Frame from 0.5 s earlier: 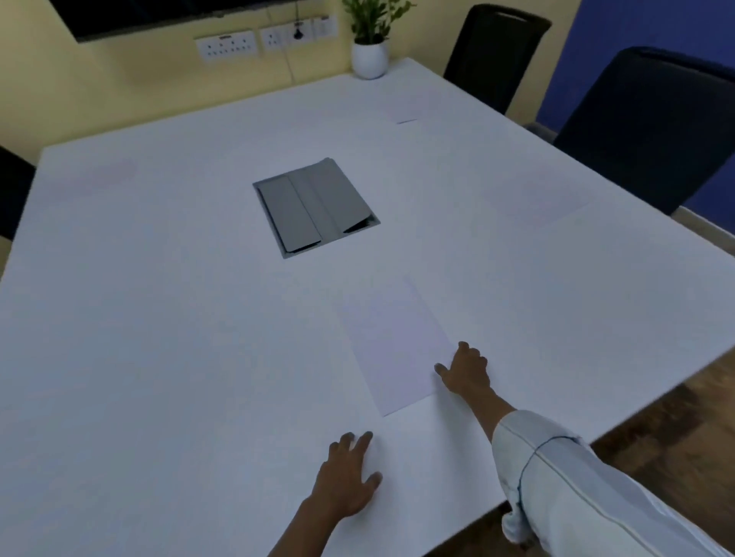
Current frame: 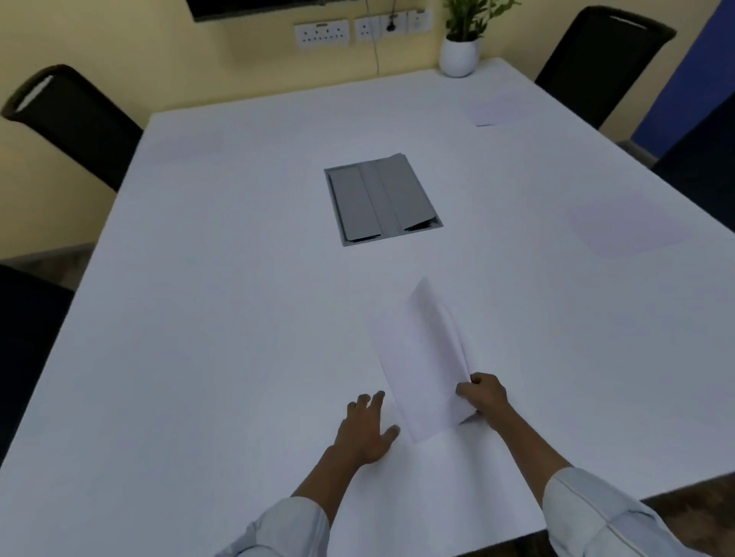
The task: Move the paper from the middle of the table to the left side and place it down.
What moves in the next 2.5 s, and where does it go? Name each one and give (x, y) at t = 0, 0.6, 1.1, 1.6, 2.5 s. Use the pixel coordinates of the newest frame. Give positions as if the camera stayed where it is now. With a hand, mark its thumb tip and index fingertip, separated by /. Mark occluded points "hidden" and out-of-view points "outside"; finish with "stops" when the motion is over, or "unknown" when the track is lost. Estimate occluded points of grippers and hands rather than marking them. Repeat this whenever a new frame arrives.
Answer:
white sheet of paper: (425, 362) (217, 424) outside outside (125, 327)
left hand: (397, 424)/(377, 389) (136, 455)/(150, 425) outside outside (105, 299)/(111, 296)
right hand: (461, 395)/(464, 395) (230, 467)/(235, 456) outside outside (79, 360)/(113, 350)

